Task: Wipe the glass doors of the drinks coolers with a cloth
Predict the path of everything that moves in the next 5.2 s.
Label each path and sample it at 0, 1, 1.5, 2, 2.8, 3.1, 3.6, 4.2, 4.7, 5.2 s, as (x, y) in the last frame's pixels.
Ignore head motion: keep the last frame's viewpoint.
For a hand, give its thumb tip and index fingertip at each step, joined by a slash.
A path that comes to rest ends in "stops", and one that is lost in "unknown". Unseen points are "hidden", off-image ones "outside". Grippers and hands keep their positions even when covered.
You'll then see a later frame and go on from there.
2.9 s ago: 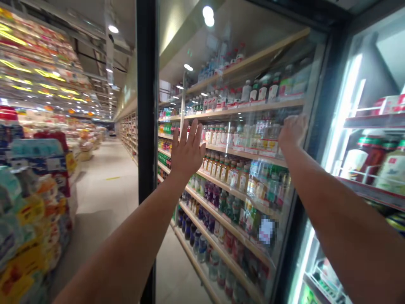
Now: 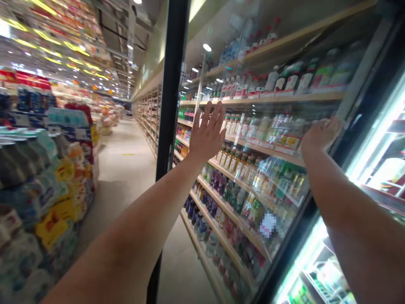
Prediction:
small pale patterned cloth: hidden (317, 117) (311, 162) (270, 86) (227, 169) (260, 96) (270, 116) (251, 196) (248, 188) (236, 195)
black-framed glass cooler door: (253, 148) (251, 151) (250, 150) (246, 150) (253, 149) (249, 148) (245, 152) (244, 150) (243, 149) (238, 138)
left hand: (224, 131)/(227, 109) (223, 132)/(224, 109) (223, 131)/(224, 109) (223, 131)/(224, 110) (223, 130)/(225, 109) (223, 131)/(224, 110) (223, 133)/(224, 111) (208, 174)/(212, 158) (199, 204)/(202, 193) (201, 197)/(203, 186)

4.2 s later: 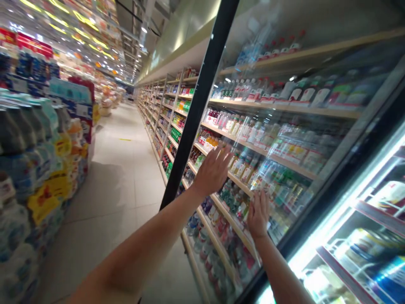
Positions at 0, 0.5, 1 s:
small pale patterned cloth: (260, 198) (259, 189) (244, 194)
black-framed glass cooler door: (266, 152) (258, 151) (253, 140)
left hand: (225, 170)/(231, 155) (207, 198)/(211, 188) (209, 192)/(212, 181)
right hand: (252, 205)/(257, 194) (249, 194)/(255, 183) (238, 202)/(236, 191)

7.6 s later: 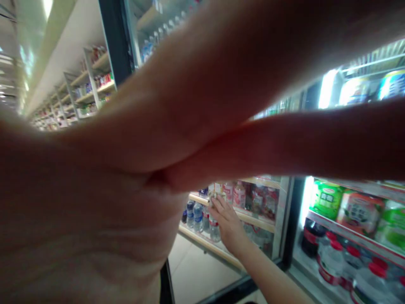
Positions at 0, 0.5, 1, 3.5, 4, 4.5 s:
small pale patterned cloth: (216, 200) (225, 186) (229, 187) (222, 186) (225, 172) (218, 179)
black-framed glass cooler door: (228, 114) (228, 106) (223, 110) (205, 111) (205, 98) (205, 101)
right hand: (221, 218)/(206, 206) (228, 204)/(222, 190) (224, 204)/(222, 189) (222, 198)/(220, 182) (223, 186)/(218, 170) (218, 195)/(213, 181)

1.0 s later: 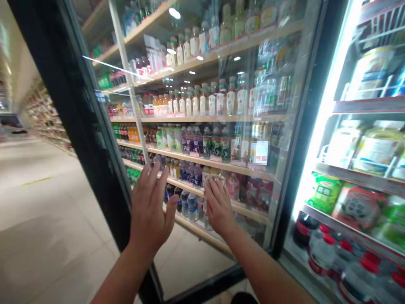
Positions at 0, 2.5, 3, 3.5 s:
small pale patterned cloth: (214, 182) (207, 181) (211, 165) (200, 173)
black-framed glass cooler door: (206, 89) (183, 90) (181, 71) (179, 75)
right hand: (209, 200)/(205, 185) (207, 194)/(203, 176) (208, 180)/(202, 163) (201, 191)/(193, 176)

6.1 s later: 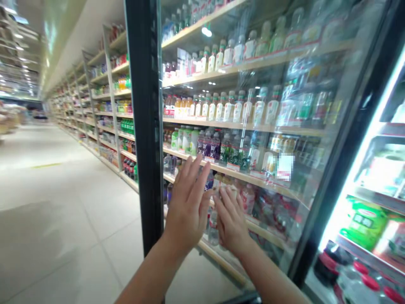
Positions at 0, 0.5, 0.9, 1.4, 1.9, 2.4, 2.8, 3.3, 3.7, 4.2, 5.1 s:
small pale patterned cloth: (227, 194) (263, 161) (263, 151) (244, 175) (221, 158) (264, 152) (246, 136) (230, 129) (220, 163) (236, 148) (262, 148)
black-framed glass cooler door: (244, 97) (251, 90) (255, 86) (252, 87) (261, 78) (261, 75) (257, 74) (259, 76) (260, 71) (264, 75) (267, 68)
left hand: (207, 188)/(211, 166) (207, 166)/(201, 139) (206, 166)/(200, 140) (205, 164)/(199, 139) (206, 162)/(199, 136) (205, 163)/(199, 140) stops
right hand: (224, 212)/(215, 196) (249, 177)/(259, 158) (250, 165)/(263, 144) (240, 191)/(241, 172) (219, 173)/(211, 153) (253, 165)/(261, 143) (241, 147)/(242, 120) (224, 143)/(222, 117) (217, 176)/(210, 155) (231, 160)/(228, 137) (252, 163)/(256, 140)

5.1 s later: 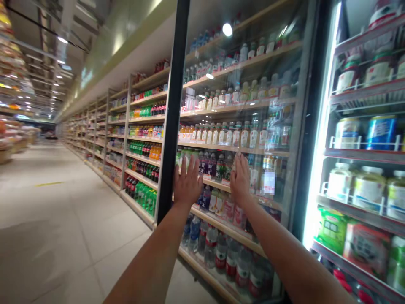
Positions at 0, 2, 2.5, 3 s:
small pale patterned cloth: (239, 164) hidden (260, 159) (266, 136)
black-framed glass cooler door: (235, 120) (233, 125) (232, 127) (230, 127)

